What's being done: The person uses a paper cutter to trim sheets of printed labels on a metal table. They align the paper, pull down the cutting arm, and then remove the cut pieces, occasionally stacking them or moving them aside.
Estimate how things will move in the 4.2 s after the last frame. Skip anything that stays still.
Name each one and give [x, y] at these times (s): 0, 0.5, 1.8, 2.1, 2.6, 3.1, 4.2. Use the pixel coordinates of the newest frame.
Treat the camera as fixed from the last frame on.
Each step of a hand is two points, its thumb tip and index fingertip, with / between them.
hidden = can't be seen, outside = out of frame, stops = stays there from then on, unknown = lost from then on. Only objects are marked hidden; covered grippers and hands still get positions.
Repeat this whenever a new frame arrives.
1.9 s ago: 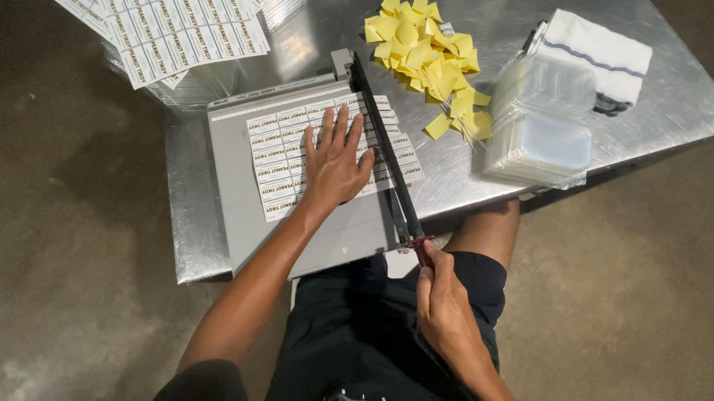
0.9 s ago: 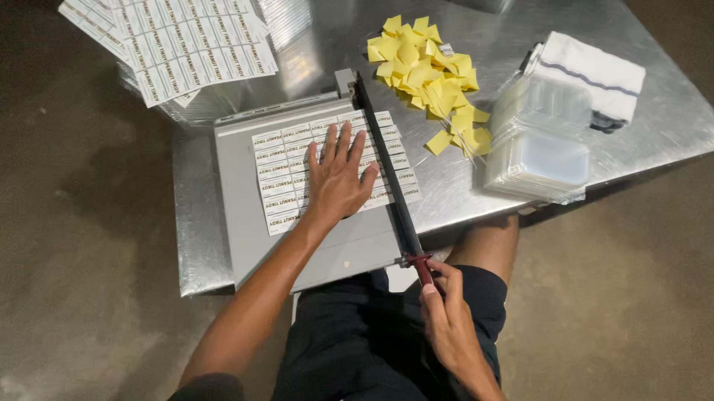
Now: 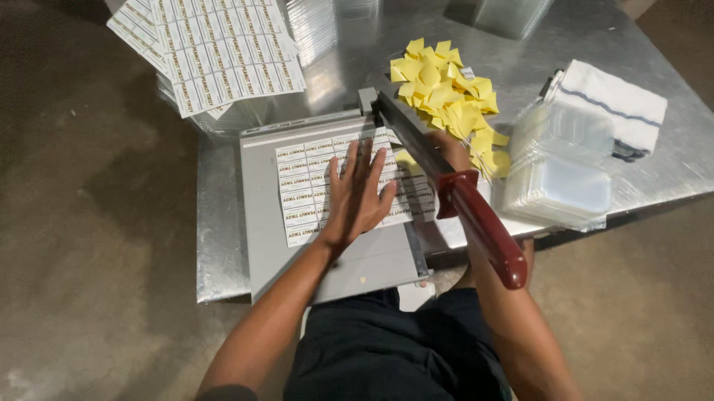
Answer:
printed label sheet: [344, 186] [343, 190] [349, 189] [351, 188] [349, 187] [348, 187] [369, 182]
right hand: [421, 151]/[420, 135] [417, 153]/[416, 145] [401, 185]/[394, 177] [401, 185]/[396, 177] [397, 192]/[392, 177] [393, 201]/[391, 186] [450, 204]/[449, 194]

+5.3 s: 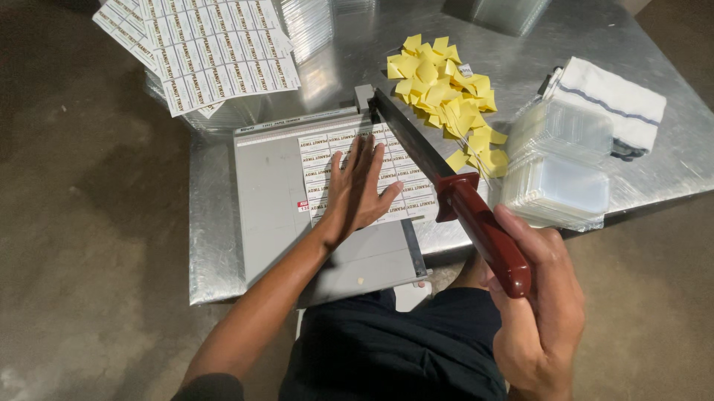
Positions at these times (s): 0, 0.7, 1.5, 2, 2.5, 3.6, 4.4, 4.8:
paper cutter arm with red handle: [446, 184] [445, 184] [445, 188] [446, 188] [446, 187] [435, 206] [424, 210] [419, 212]
right hand: [500, 277]/[507, 213] [494, 274]/[503, 212] [503, 289]/[499, 219] [543, 282]/[513, 225] [525, 267]/[507, 224] [481, 291]/[480, 251] [452, 302]/[460, 282] [449, 308]/[456, 291]

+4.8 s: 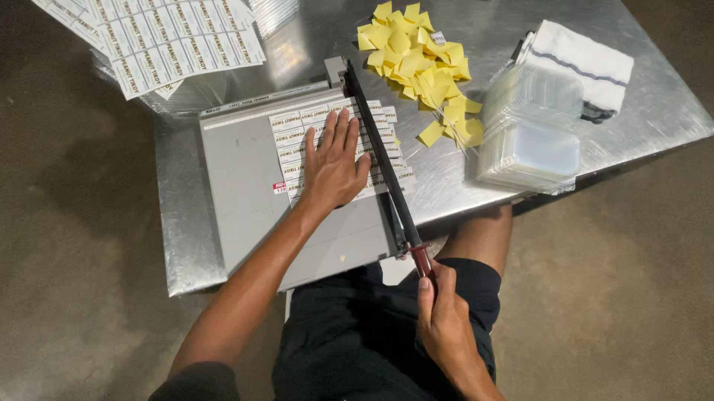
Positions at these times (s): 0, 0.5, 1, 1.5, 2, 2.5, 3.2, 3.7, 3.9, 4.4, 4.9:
paper cutter arm with red handle: [394, 188] [408, 192] [410, 174] stops
printed label sheet: [338, 154] [338, 154] [338, 154] [338, 154] [322, 151] [324, 156] [341, 157] [348, 153] stops
left hand: [365, 157]/[351, 120] [366, 156]/[349, 118] [365, 158]/[348, 117] [359, 158]/[346, 123] [360, 163]/[347, 125] [361, 159]/[342, 118] [351, 167]/[335, 130] [361, 162]/[340, 121] [363, 159]/[342, 118] stops
right hand: [427, 282]/[433, 265] [466, 290]/[463, 254] [420, 172]/[414, 169] [370, 111]/[375, 102] [406, 140]/[413, 130] [413, 175]/[422, 161] [413, 187]/[419, 167] [411, 192]/[420, 183] [407, 191]/[416, 183] [407, 190]/[415, 185] [405, 183]/[414, 166]

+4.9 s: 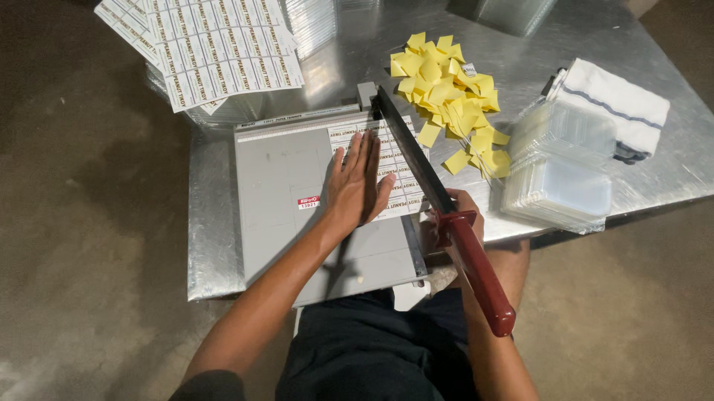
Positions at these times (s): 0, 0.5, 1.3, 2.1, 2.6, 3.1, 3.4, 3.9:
right hand: [431, 208]/[440, 191] [441, 207]/[438, 208] [436, 206]/[438, 209] [436, 207]/[438, 211] [519, 219]/[485, 206] [487, 280]/[493, 239] [471, 285]/[475, 250] [462, 294]/[474, 262]

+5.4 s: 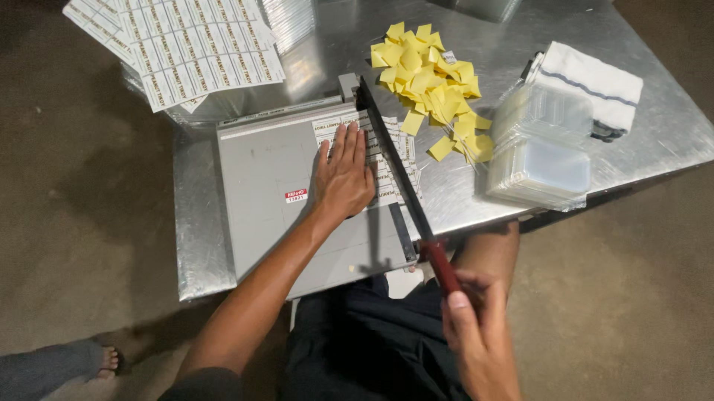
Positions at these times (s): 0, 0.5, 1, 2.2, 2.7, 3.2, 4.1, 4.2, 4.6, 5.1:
paper cutter arm with red handle: [411, 200] [421, 183] stops
printed label sheet: [350, 163] [350, 163] [350, 163] [344, 153] [353, 161] [358, 160] [371, 159] stops
left hand: [368, 169]/[358, 131] [371, 168]/[357, 131] [371, 168]/[358, 137] [369, 169]/[359, 136] [375, 177]/[366, 144] [372, 167]/[356, 132] stops
right hand: [457, 292]/[460, 275] [535, 248]/[532, 221] [536, 248]/[534, 230] [383, 161]/[396, 157] [408, 172]/[412, 162] [405, 182]/[408, 170] [486, 236]/[470, 220] [495, 251]/[476, 227] [510, 271]/[481, 238] [500, 271]/[478, 236]

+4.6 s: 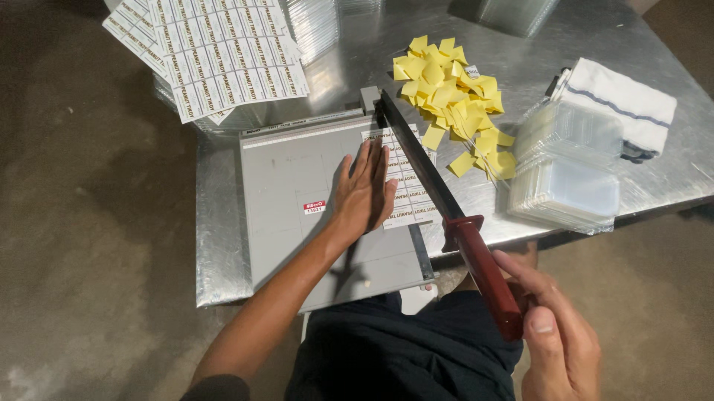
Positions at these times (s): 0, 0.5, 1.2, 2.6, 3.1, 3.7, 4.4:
paper cutter arm with red handle: [446, 204] [445, 204] [446, 203] [430, 215] [424, 215] [420, 213] [444, 201]
printed label sheet: [399, 177] [399, 175] [399, 174] [401, 179] [401, 179] [401, 179] [385, 186]
right hand: [542, 302]/[509, 262] [531, 300]/[505, 260] [527, 299]/[505, 261] [465, 305]/[477, 290] [456, 316]/[465, 309] [465, 317]/[467, 308] [548, 305]/[529, 277]

